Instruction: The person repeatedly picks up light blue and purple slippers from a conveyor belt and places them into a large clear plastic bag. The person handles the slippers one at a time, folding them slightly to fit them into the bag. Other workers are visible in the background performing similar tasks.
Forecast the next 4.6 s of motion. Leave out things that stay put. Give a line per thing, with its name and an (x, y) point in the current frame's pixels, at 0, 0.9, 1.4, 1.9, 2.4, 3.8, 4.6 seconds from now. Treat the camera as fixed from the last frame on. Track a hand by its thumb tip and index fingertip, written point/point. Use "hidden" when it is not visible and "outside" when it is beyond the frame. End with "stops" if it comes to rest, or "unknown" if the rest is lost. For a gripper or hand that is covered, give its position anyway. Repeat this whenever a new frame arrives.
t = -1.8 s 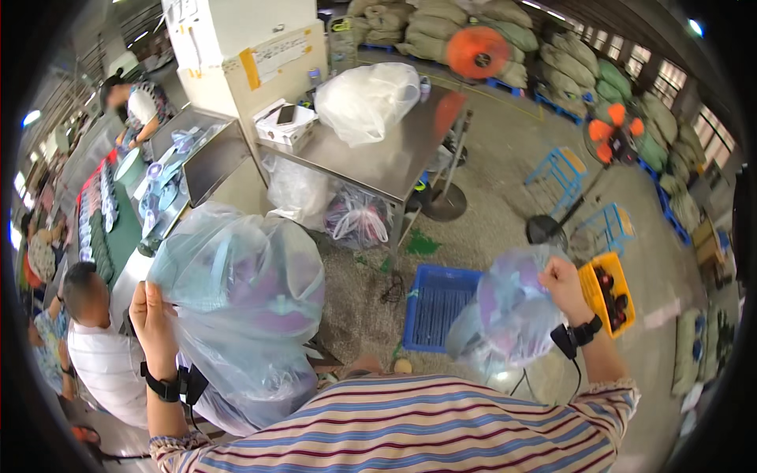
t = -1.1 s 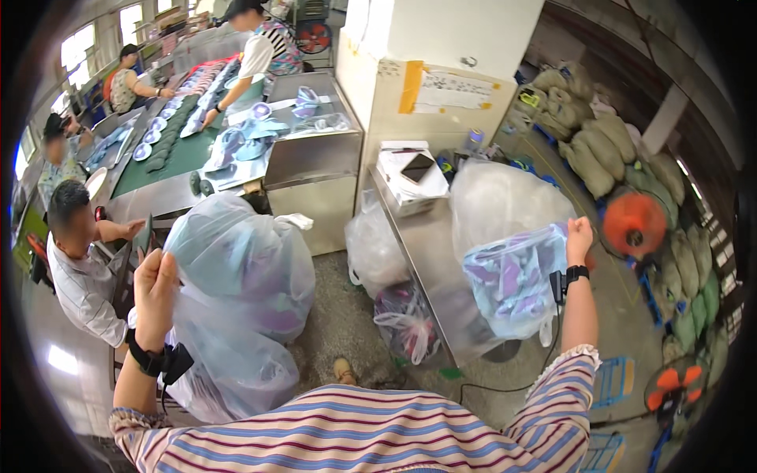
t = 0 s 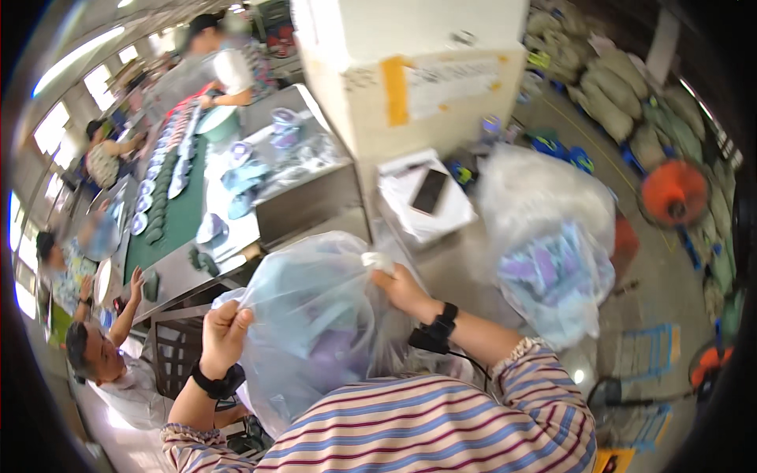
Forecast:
large clear bag of slippers: (319, 310) (270, 109) (293, 161) stops
large clear bag of slippers: hidden (178, 256) (182, 220) (159, 235) (155, 227) (213, 228) (210, 206)
pile of light blue slipper uppers: (245, 183) (245, 183) (245, 183) (236, 190) (206, 161) (206, 161) hidden
white and purple slipper upper: (209, 228) (209, 228) (209, 228) (209, 228) (207, 231) (231, 149) (231, 149)
left hand: (250, 309)/(235, 329) (137, 242)/(142, 241) (135, 229)/(139, 227) (141, 252)/(145, 254) (126, 240)/(130, 243) (212, 238)/(196, 249) (206, 203)/(202, 201)
right hand: (368, 271)/(362, 265) (266, 36)/(258, 38) (281, 156)/(286, 150) (266, 206)/(261, 216) (228, 243)/(225, 248) (202, 201)/(200, 197) (203, 185)/(203, 180)

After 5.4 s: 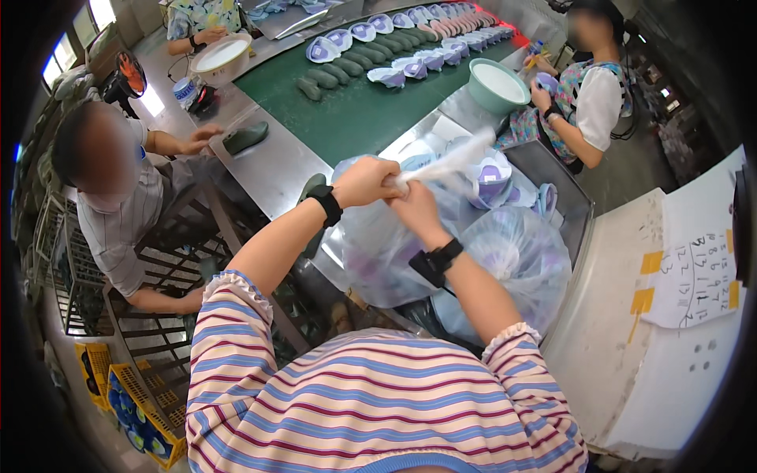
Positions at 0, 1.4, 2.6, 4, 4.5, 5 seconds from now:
large clear bag of slippers: (390, 236) (387, 211) (391, 229) (391, 220) (383, 237) (388, 243)
left hand: (399, 194)/(388, 180) (340, 207)/(348, 210) (324, 321)/(328, 304) (365, 156)/(366, 157) (373, 174)/(378, 172) (360, 181)/(362, 182)
right hand: (392, 198)/(397, 187) (497, 158)/(500, 155) (474, 268)/(463, 252) (439, 166)/(433, 161) (426, 180)/(427, 182) (440, 197)/(438, 195)

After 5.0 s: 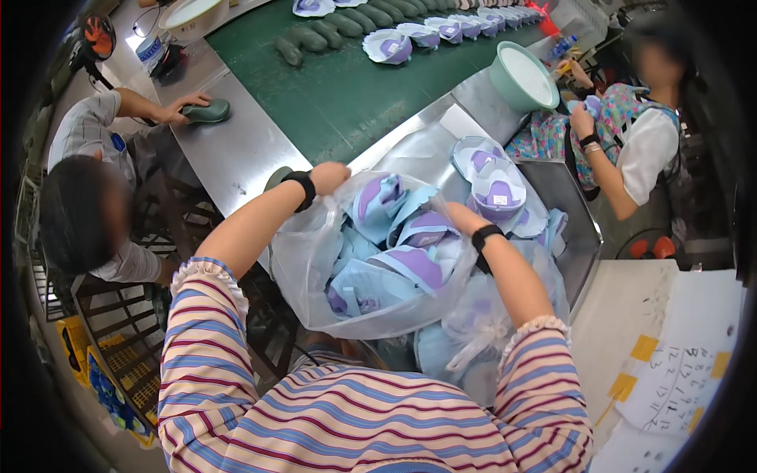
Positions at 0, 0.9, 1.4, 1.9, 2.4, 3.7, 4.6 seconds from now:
light blue and purple slipper upper: (373, 287) (373, 287) (380, 289) (338, 257) (334, 196) (308, 6) (287, 0)
light blue and purple slipper upper: (410, 266) (410, 266) (401, 246) (422, 193) (467, 194) (359, 108) (359, 108)
light blue and purple slipper upper: hidden hidden hidden hidden hidden (429, 209) (488, 209)
left hand: (347, 180)/(350, 180) (278, 311)/(283, 299) (363, 287)/(368, 268) (301, 243)/(303, 209) (303, 207)/(284, 159) (283, 34)/(281, 33) (412, 175)/(432, 163)
right hand: (442, 212)/(439, 205) (436, 345)/(420, 334) (422, 260)/(420, 252) (388, 253)/(413, 199) (500, 225)/(492, 204) (442, 248)/(442, 228) (527, 223)/(523, 208)

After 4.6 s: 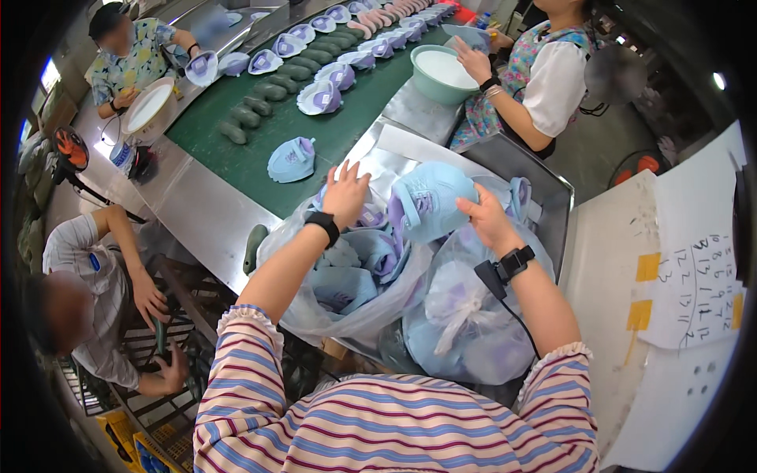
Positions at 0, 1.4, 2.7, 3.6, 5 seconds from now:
light blue and purple slipper upper: (433, 201) (372, 210) (356, 156) stops
light blue and purple slipper upper: hidden hidden (334, 209) (308, 171) (341, 201)
left hand: (354, 199)/(368, 182) (361, 234)/(338, 201) (322, 233)/(335, 202) (287, 182)/(287, 163) (335, 228)/(341, 207)
right hand: (458, 197)/(453, 186) (389, 189)/(381, 186) (406, 288)/(401, 282) (372, 274)/(363, 255) (391, 251)/(430, 208)

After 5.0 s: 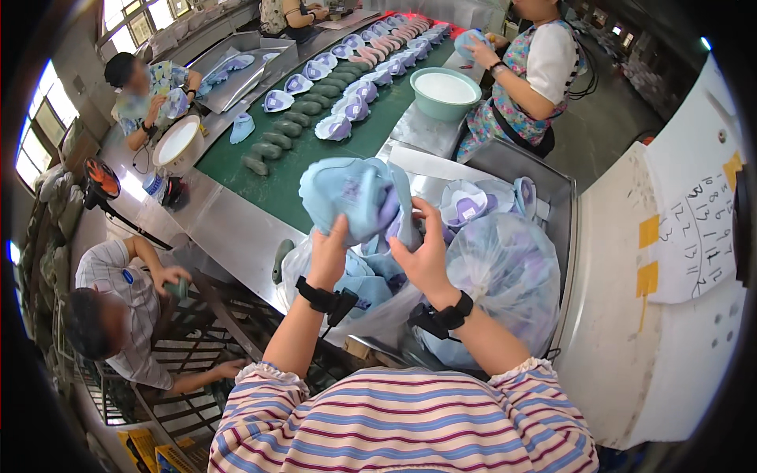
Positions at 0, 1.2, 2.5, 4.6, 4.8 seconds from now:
light blue and purple slipper upper: (352, 199) (316, 210) (254, 155) (223, 149) (223, 149)
left hand: (349, 221)/(354, 207) (309, 230)/(316, 223) (246, 153)/(240, 149) (328, 299)/(321, 267) (322, 304)/(314, 270)
right hand: (396, 237)/(423, 197) (349, 214)/(359, 160) (387, 281)/(374, 261) (335, 249)/(354, 240) (336, 263)/(341, 247)

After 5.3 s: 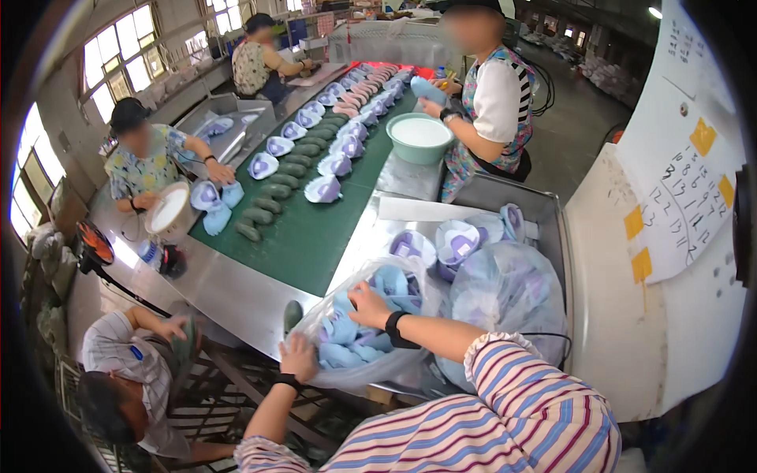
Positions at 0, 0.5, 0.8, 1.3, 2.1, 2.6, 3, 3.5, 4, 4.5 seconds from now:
light blue and purple slipper upper: (352, 312) (361, 258) (372, 267) (404, 240) (428, 245) (375, 253) (325, 242) (325, 242) hidden hidden
light blue and purple slipper upper: hidden hidden hidden (391, 287) (340, 224) hidden hidden hidden hidden hidden
light blue and purple slipper upper: hidden hidden hidden hidden hidden hidden (354, 317) (348, 316) (330, 257) (350, 271)
light blue and purple slipper upper: hidden hidden hidden hidden hidden hidden (387, 334) (376, 336) (381, 297) (428, 269)
left hand: (315, 363)/(313, 344) (332, 304)/(328, 281) (367, 297)/(368, 278) (383, 287)/(368, 267) (325, 224)/(326, 219) (356, 244)/(358, 239) (367, 303)/(372, 264) (335, 333)/(339, 313) (307, 257)/(309, 248) (335, 284)/(337, 271)
right hand: (353, 310)/(354, 300) (386, 247)/(386, 243) (406, 247)/(407, 239) (434, 220)/(429, 218) (456, 226)/(443, 232) (393, 238)/(400, 229) (411, 334)/(398, 322) (409, 355)/(393, 346) (383, 307)/(385, 268) (431, 260)/(407, 244)

